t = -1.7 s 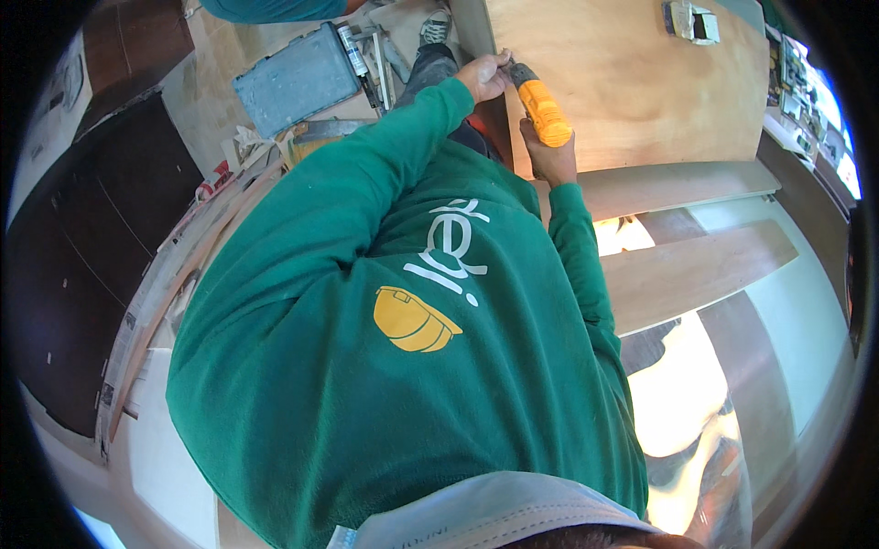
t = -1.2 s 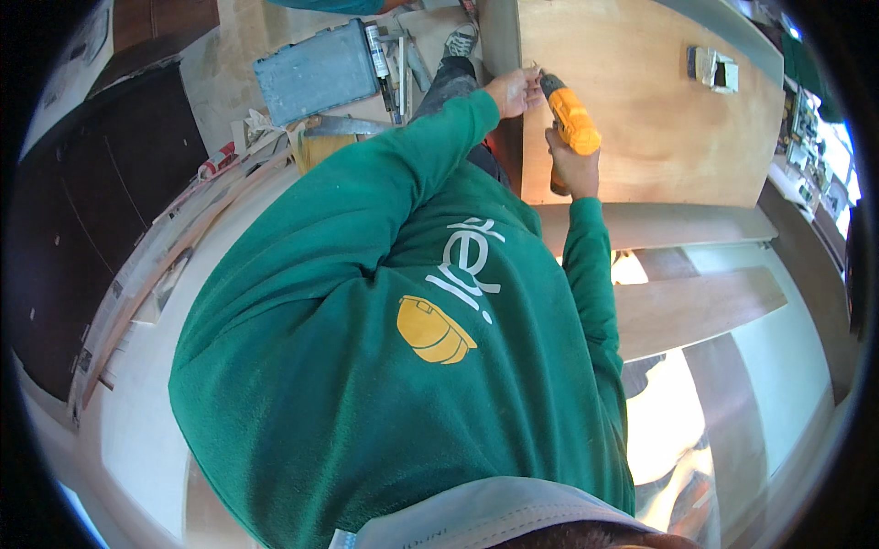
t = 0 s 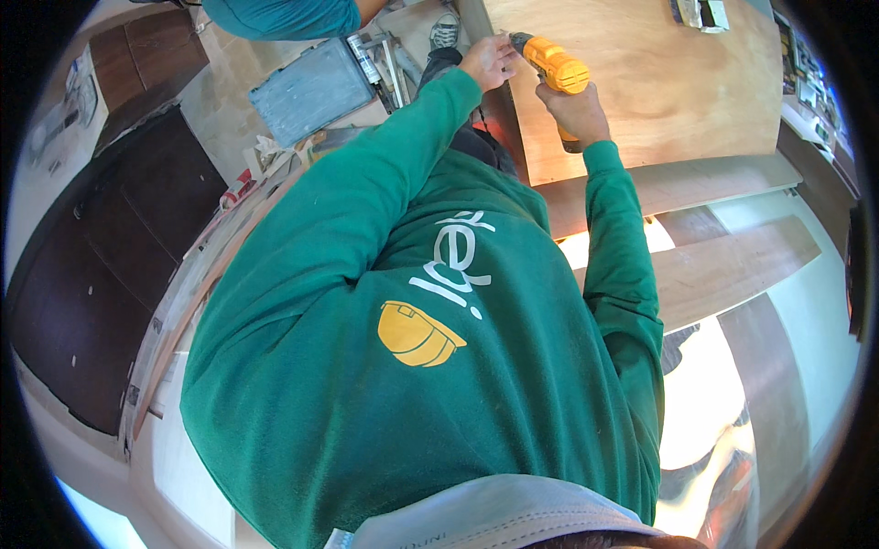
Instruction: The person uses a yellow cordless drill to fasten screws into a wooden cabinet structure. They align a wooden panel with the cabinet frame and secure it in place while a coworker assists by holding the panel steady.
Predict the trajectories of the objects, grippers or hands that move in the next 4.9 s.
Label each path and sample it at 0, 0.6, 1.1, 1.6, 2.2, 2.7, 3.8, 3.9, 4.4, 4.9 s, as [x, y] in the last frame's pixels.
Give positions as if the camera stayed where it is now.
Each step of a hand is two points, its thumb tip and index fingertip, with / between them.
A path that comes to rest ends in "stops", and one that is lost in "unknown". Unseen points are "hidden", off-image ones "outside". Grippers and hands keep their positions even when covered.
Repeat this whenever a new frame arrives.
yellow cordless drill: [555, 66] [556, 60] [560, 39] [567, 61] [559, 55] [555, 49] [561, 47] [561, 45] [557, 45] [556, 51]
left hand: [507, 36]/[515, 39] [494, 33]/[510, 36] [514, 47]/[495, 39] [512, 34]/[522, 37] [509, 30]/[515, 30] [511, 27]/[515, 28] [524, 50]/[498, 39] stops
right hand: [541, 88]/[547, 81] [540, 81]/[544, 72] [548, 65]/[551, 60] [550, 86]/[552, 80] [545, 79]/[546, 75] [542, 75]/[545, 73] [544, 74]/[548, 68] stops

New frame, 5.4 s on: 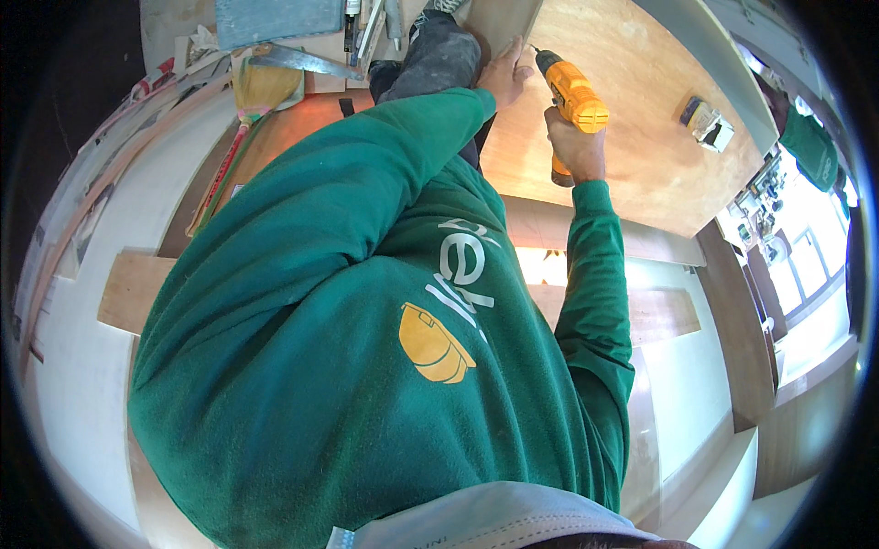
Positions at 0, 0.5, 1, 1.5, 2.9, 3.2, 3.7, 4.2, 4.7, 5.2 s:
yellow cordless drill: [574, 96] [567, 95] [568, 90] [559, 79] [510, 182] [515, 161] [508, 152] [519, 158] [441, 204] [417, 193]
left hand: [529, 70]/[515, 36] [526, 72]/[514, 38] [526, 72]/[514, 38] [527, 70]/[514, 36] [475, 116]/[504, 122] [671, 120]/[677, 123] [679, 96]/[680, 92] [674, 108]/[672, 102] [532, 112]/[535, 108] [521, 105]/[514, 101]
right hand: [552, 111]/[557, 107] [549, 107]/[557, 108] [550, 103]/[561, 101] [558, 100]/[567, 88] [494, 185]/[505, 194] [499, 163]/[513, 176] [491, 161]/[508, 173] [498, 166]/[509, 178] [435, 196]/[439, 205] [406, 189]/[411, 197]

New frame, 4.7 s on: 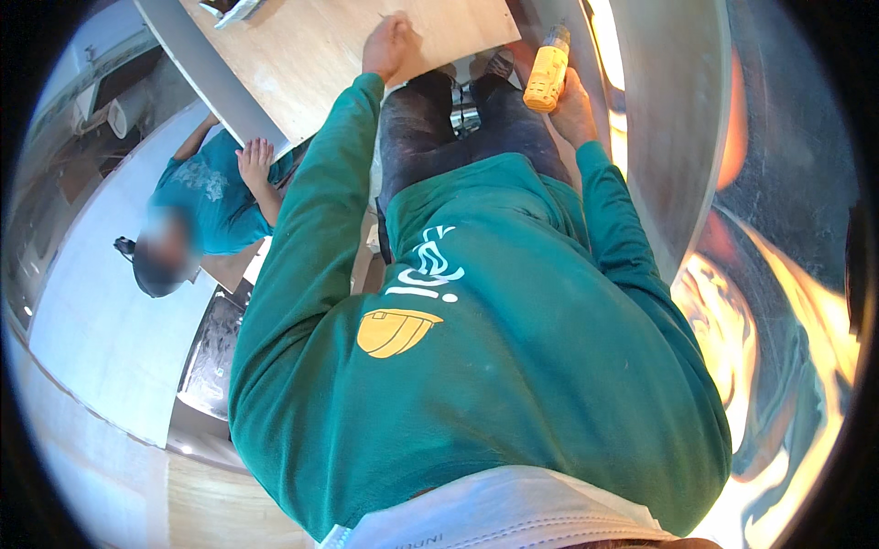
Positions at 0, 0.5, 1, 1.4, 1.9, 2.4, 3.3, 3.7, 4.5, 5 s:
yellow cordless drill: [547, 75] [538, 109] [511, 119] [487, 127] [474, 107] [473, 70] [479, 64] stops
left hand: [407, 29]/[404, 24] [416, 28]/[420, 30] [483, 33]/[487, 41] [483, 39]/[485, 46] [486, 33]/[488, 42] [497, 34]/[491, 41] [494, 33]/[491, 41] [491, 33]/[487, 42] [496, 44]/[490, 48] [505, 43]/[497, 46]
right hand: [537, 88]/[550, 75] [532, 126]/[546, 111] [503, 138]/[519, 121] [475, 137]/[492, 123] [469, 122]/[489, 115] [474, 96]/[485, 94] [475, 88]/[486, 89] stops

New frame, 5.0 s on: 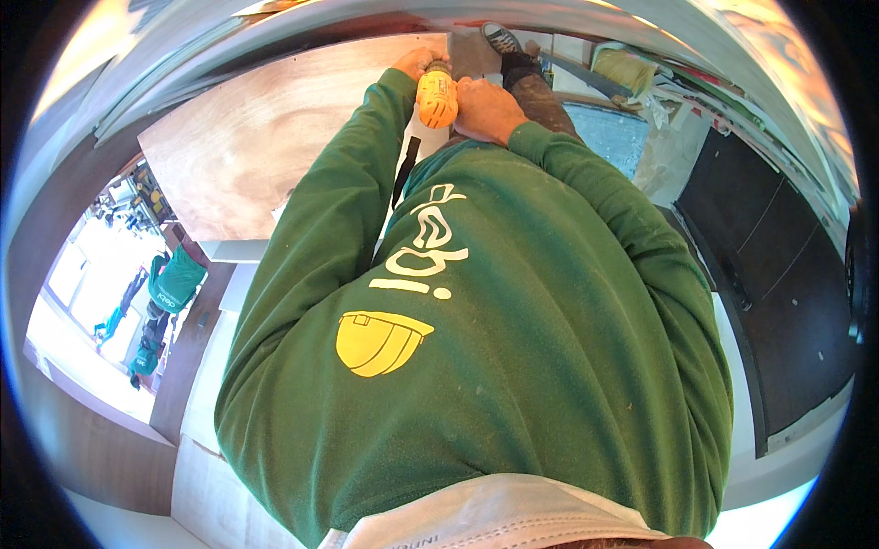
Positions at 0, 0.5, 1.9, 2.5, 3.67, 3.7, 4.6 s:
yellow cordless drill: [437, 97] [443, 95] [440, 96] [425, 77] [431, 63] stops
left hand: [445, 52]/[446, 60] [450, 52]/[448, 61] [431, 43]/[449, 71] [437, 74]/[417, 69] [444, 65]/[426, 68] stops
right hand: [461, 109]/[468, 99] [463, 111]/[468, 101] [459, 109]/[469, 99] [438, 106]/[443, 99] stops

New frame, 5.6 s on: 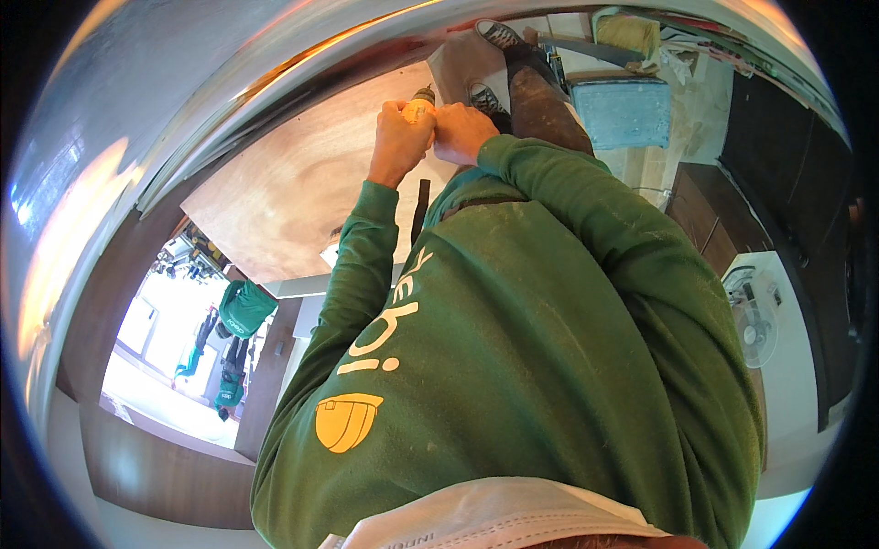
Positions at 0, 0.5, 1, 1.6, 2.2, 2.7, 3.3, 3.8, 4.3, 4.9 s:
yellow cordless drill: [416, 113] [418, 113] [419, 107] [419, 104] [423, 108] [430, 99] [440, 87] [491, 84] [556, 102] [517, 69]
left hand: [430, 113]/[411, 111] [429, 113]/[412, 112] [429, 109]/[414, 109] [429, 103]/[416, 106] [431, 116]/[421, 111] [438, 98]/[423, 99] [446, 86]/[436, 83] [348, 224]/[348, 220] [357, 220]/[355, 221] [330, 256]/[328, 255]
right hand: [443, 142]/[440, 132] [442, 141]/[441, 131] [443, 138]/[444, 127] [442, 135]/[443, 123] [458, 127]/[454, 118] [452, 126]/[458, 108] [459, 105]/[448, 94] [517, 112]/[516, 95] [563, 134]/[564, 117] [525, 103]/[526, 93]

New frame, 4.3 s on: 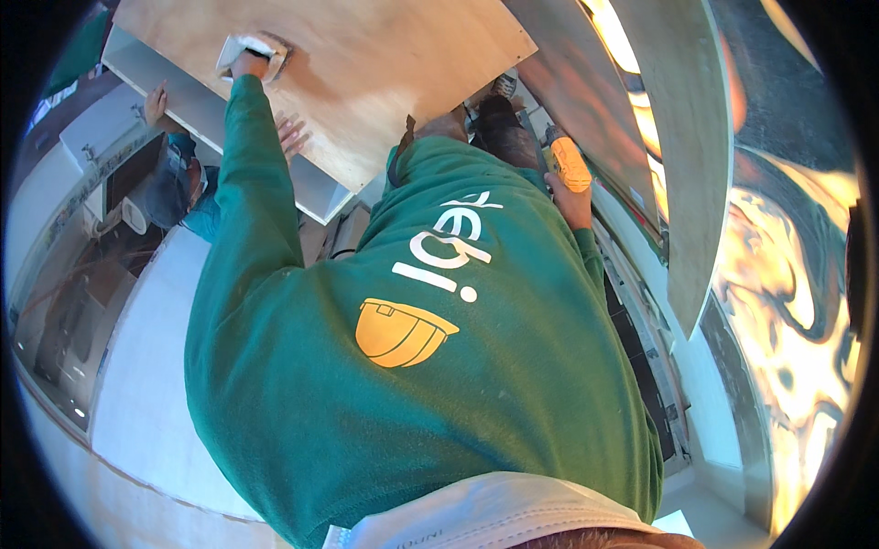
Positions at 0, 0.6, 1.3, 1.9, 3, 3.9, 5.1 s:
yellow cordless drill: [569, 162] [594, 131] [615, 100] [577, 108] [553, 151] [525, 127] [503, 124]
small metal screw: hidden hidden hidden hidden [499, 96] [485, 96] [471, 101]
left hand: [269, 49]/[262, 49] [228, 45]/[224, 43] [453, 97]/[461, 100] [420, 121]/[421, 107] [489, 82]/[498, 86] [475, 93]/[484, 89] [463, 100]/[473, 97]
right hand: [551, 179]/[556, 172] [570, 144]/[572, 141] [603, 121]/[603, 116] [566, 130]/[567, 122] [526, 163]/[528, 153] [514, 149]/[519, 134] [501, 147]/[504, 128]

